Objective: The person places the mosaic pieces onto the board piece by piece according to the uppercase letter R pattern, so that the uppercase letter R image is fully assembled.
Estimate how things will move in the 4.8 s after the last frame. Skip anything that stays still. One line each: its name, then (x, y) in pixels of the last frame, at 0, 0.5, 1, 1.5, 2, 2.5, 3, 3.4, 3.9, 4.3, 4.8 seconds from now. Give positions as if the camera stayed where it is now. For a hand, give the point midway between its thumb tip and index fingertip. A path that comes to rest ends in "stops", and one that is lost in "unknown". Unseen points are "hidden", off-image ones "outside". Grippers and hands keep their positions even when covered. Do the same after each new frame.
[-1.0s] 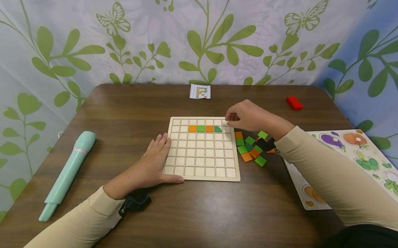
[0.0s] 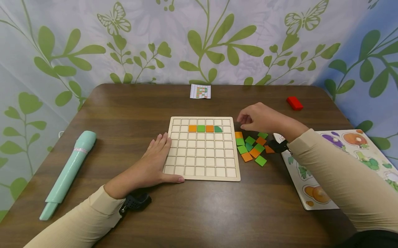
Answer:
light green square tile: (263, 136) (263, 136) (263, 136) (263, 136) (263, 136) (262, 135) (259, 134) (257, 133) (251, 130) (243, 127) (233, 126)
right hand: (244, 126) (250, 128) (254, 130) (260, 133) (264, 135) (263, 137) (261, 136) (259, 133) (253, 129) (245, 128) (235, 128)

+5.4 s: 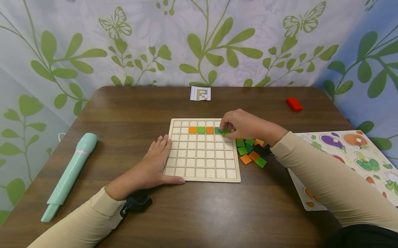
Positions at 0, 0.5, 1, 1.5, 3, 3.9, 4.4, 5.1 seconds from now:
light green square tile: (225, 132) (222, 135) (219, 137) stops
right hand: (227, 134) (224, 136) (221, 140) (220, 141) (238, 135) (252, 135) (259, 138) (257, 142)

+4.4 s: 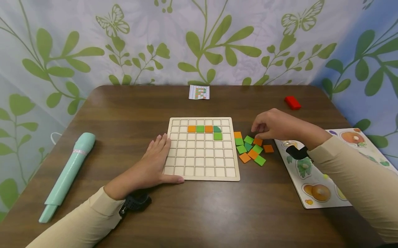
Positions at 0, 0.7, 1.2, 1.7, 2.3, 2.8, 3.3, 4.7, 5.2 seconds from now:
teal quarter-circle tile: (248, 147) (248, 147) (248, 147) (248, 146) (248, 146) (248, 146) (247, 142) (227, 139) (221, 142)
right hand: (258, 136) (256, 140) (250, 148) (250, 149) (250, 150) (251, 151) (250, 144) (232, 138) (226, 141)

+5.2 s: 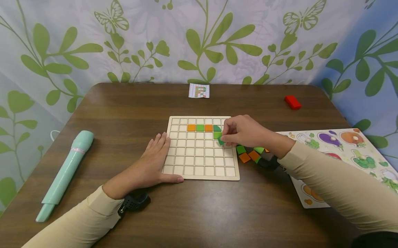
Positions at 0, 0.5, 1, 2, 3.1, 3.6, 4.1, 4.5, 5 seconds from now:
right hand: (226, 140) (223, 141) (222, 141) (222, 143) (238, 133) (245, 132) (252, 136) (255, 138) (258, 140)

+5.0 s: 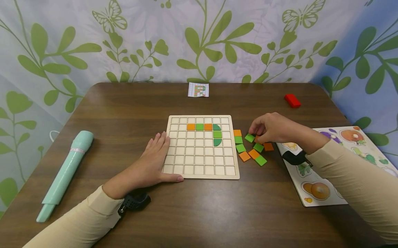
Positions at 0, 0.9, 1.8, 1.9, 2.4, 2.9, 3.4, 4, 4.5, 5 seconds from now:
orange square tile: (257, 140) (258, 139) (257, 133) (255, 130) (240, 130) (223, 135) (212, 141) (208, 142) stops
right hand: (257, 139) (259, 141) (257, 136) (255, 134) (242, 132) (225, 138) (215, 142) (210, 143) (211, 143) (214, 143)

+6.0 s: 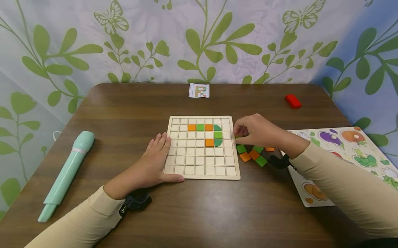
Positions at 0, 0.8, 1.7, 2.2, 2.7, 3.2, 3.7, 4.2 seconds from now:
light green square tile: (250, 139) (250, 139) (250, 138) (250, 139) (247, 135) (237, 133) (221, 134) (213, 135)
right hand: (239, 140) (251, 138) (252, 141) (252, 140) (249, 137) (239, 135) (226, 135) (216, 137)

